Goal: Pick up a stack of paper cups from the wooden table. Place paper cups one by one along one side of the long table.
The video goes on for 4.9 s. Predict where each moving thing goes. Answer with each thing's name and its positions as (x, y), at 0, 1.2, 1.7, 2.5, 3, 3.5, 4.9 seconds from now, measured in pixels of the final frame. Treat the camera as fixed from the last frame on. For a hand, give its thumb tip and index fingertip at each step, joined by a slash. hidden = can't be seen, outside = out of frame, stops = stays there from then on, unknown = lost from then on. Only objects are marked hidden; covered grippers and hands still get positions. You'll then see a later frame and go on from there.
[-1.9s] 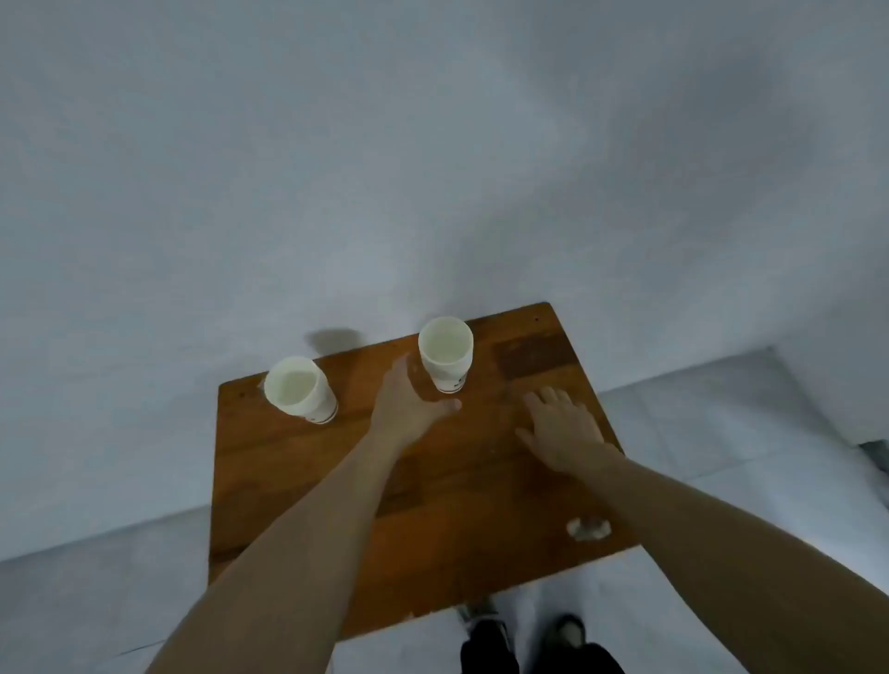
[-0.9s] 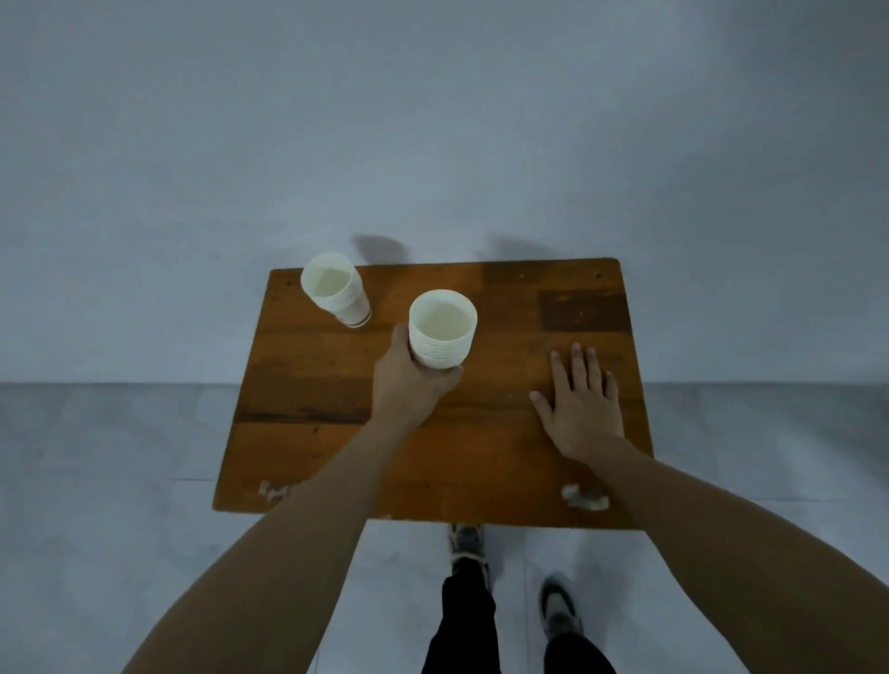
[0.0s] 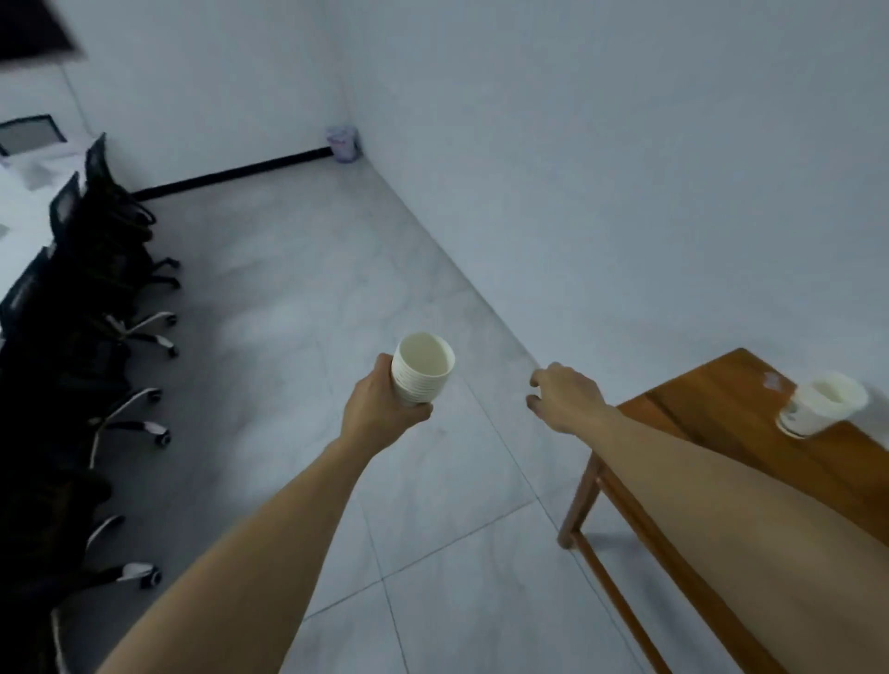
stack of white paper cups: (421, 368) outside outside outside outside outside outside
left hand: (430, 407)/(400, 375) (6, 388)/outside outside outside outside outside outside
right hand: (528, 394)/(536, 381) (49, 337)/(49, 338) outside outside outside outside outside

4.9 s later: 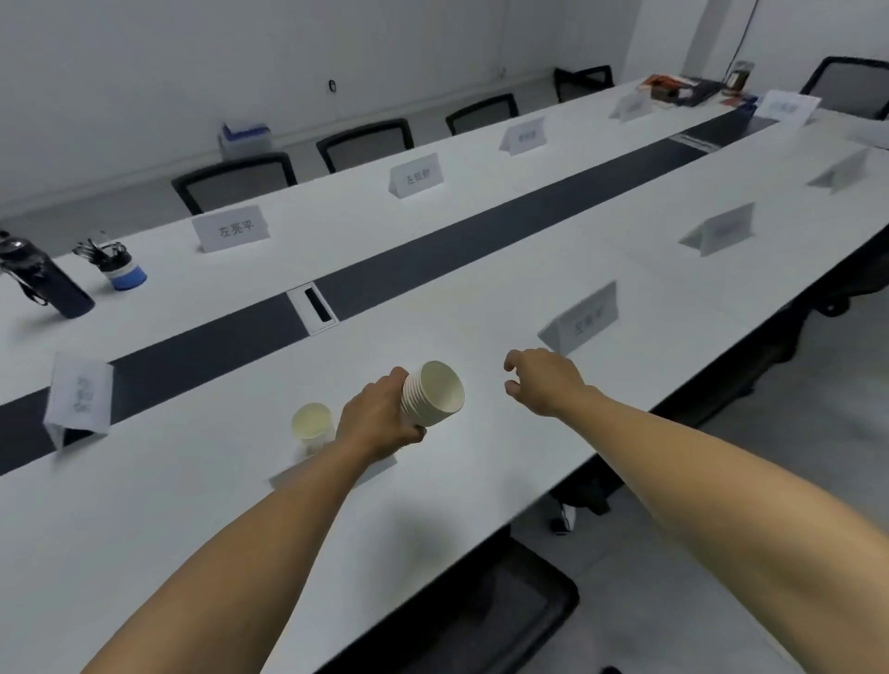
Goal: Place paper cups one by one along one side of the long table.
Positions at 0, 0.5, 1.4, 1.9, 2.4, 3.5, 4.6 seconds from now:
stack of white paper cups: (431, 393) (620, 354) (588, 251) (560, 247) (550, 274) (583, 264) (826, 205)
white paper cup: hidden hidden hidden hidden (547, 247) (566, 290) (566, 290)
left hand: (421, 429)/(410, 389) (616, 389)/(598, 351) (591, 277)/(571, 249) (570, 268)/(546, 248) (562, 292)/(538, 278) (596, 286)/(571, 262) (831, 228)/(812, 201)
right hand: (511, 376)/(509, 361) (698, 339)/(688, 326) (603, 234)/(605, 231) (564, 236)/(565, 235) (569, 229)/(565, 231) (609, 247)/(609, 247) (877, 196)/(867, 195)

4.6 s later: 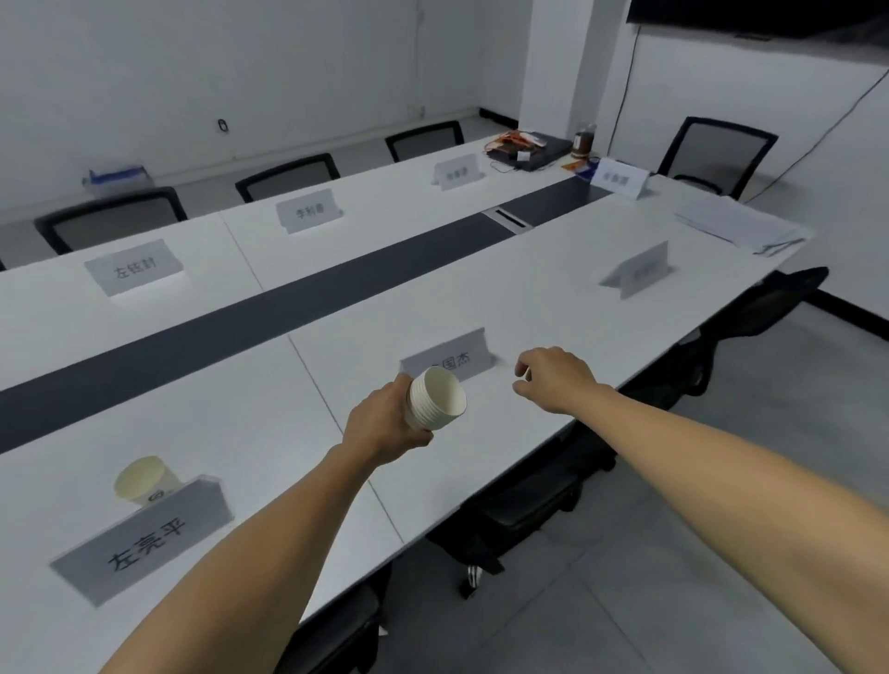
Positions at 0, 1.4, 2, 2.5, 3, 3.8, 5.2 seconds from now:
stack of white paper cups: (435, 399) (391, 317) (388, 347) (393, 338) (487, 299) (702, 270) (642, 215)
white paper cup: hidden (403, 310) (435, 328) stops
left hand: (432, 438)/(419, 390) (401, 338)/(379, 315) (394, 367)/(373, 351) (397, 358)/(377, 340) (489, 325)/(474, 296) (701, 291)/(685, 264) (657, 229)/(635, 213)
right hand: (517, 380)/(520, 371) (413, 299)/(411, 298) (449, 317)/(447, 315) (454, 315)/(459, 315) (547, 280)/(548, 277) (756, 257)/(752, 256) (647, 206)/(648, 205)

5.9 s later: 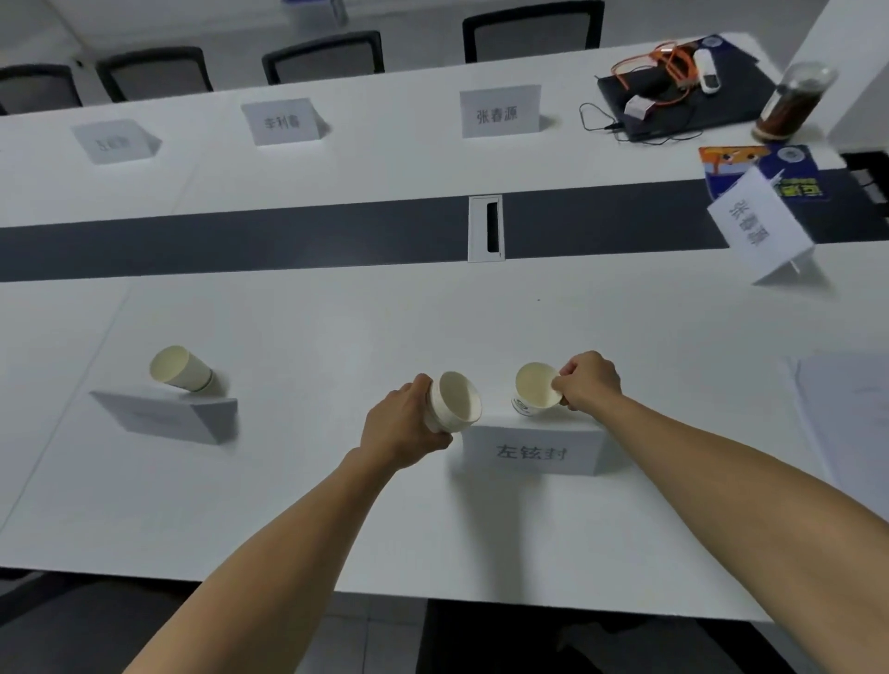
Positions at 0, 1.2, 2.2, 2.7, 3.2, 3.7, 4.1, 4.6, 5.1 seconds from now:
stack of white paper cups: (451, 403) (784, 517) outside outside outside outside outside (802, 250) (763, 279)
white paper cup: hidden hidden hidden hidden hidden hidden hidden (761, 193) (727, 222)
left hand: (450, 435)/(432, 393) (753, 557)/(762, 483) outside outside outside outside outside (830, 268)/(783, 257) (793, 293)/(747, 287)
right hand: (562, 386)/(561, 382) outside outside outside outside outside outside/(887, 233) (777, 178)/(777, 177) (737, 206)/(732, 201)

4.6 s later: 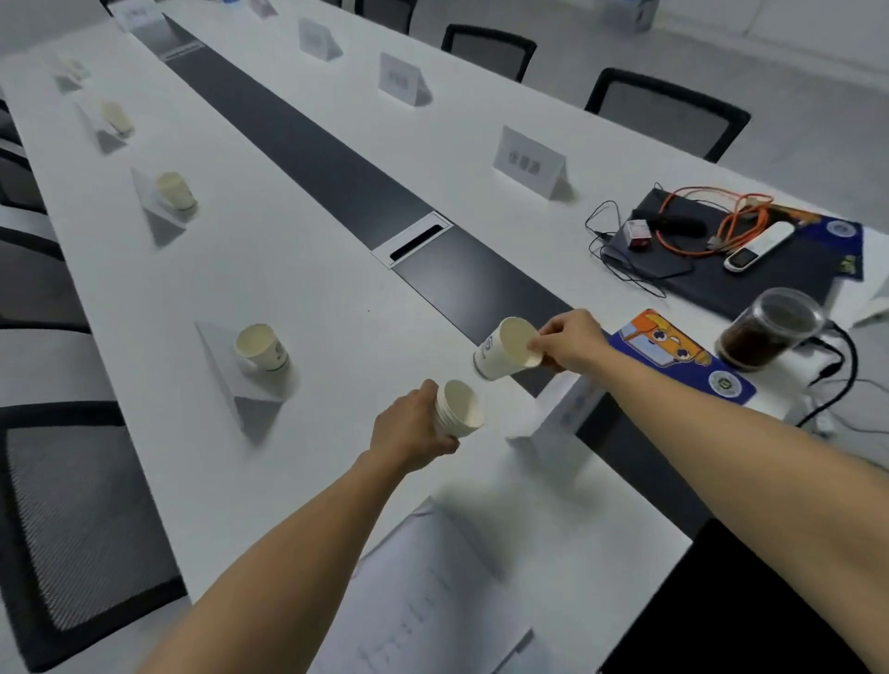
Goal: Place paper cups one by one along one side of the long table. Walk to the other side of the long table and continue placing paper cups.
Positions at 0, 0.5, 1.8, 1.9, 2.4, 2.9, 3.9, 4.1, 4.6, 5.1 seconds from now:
stack of white paper cups: (457, 409) (441, 413) outside outside outside outside outside outside outside outside
white paper cup: (507, 347) (530, 369) hidden hidden hidden hidden hidden hidden hidden hidden
left hand: (456, 440)/(440, 400) (440, 441)/(424, 407) outside outside outside outside outside outside outside outside
right hand: (534, 348)/(537, 348) (548, 363)/(556, 358) outside outside outside outside outside outside outside outside

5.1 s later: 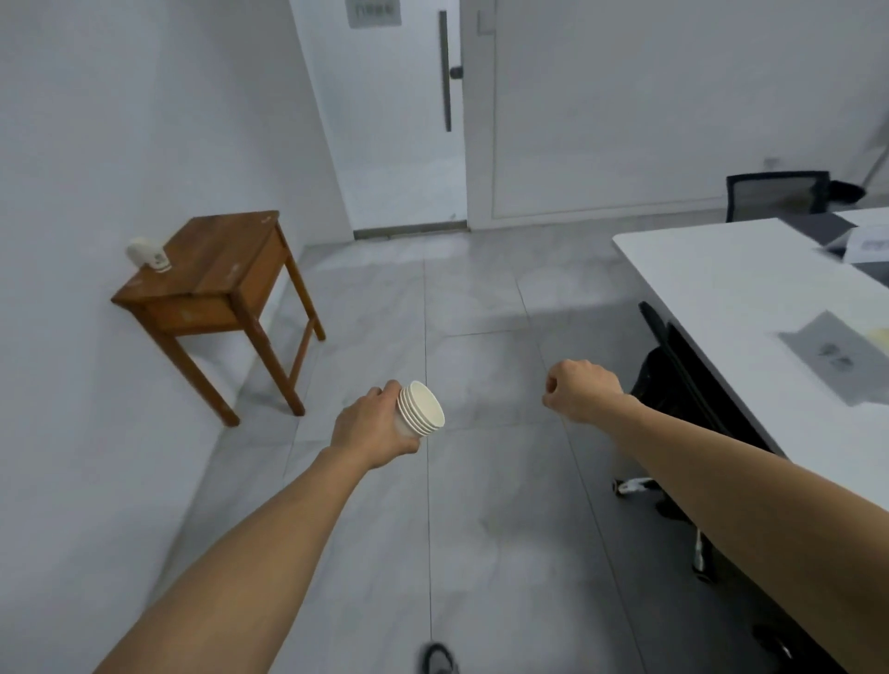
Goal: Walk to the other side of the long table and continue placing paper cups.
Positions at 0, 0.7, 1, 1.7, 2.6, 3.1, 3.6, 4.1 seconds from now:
stack of white paper cups: (418, 409) (473, 221) (498, 182) (556, 135) (718, 132) (804, 136) (871, 155) outside
left hand: (422, 444)/(400, 397) (470, 235)/(464, 216) (496, 194)/(491, 178) (549, 141)/(552, 131) (705, 137)/(721, 129) (787, 139)/(813, 133) (854, 157)/(880, 153) (872, 179)/outside
right hand: (548, 398)/(553, 398) (538, 232)/(544, 235) (556, 192)/(561, 194) (597, 149)/(601, 152) (746, 149)/(748, 153) (820, 146)/(819, 154) (879, 157)/(879, 163) outside

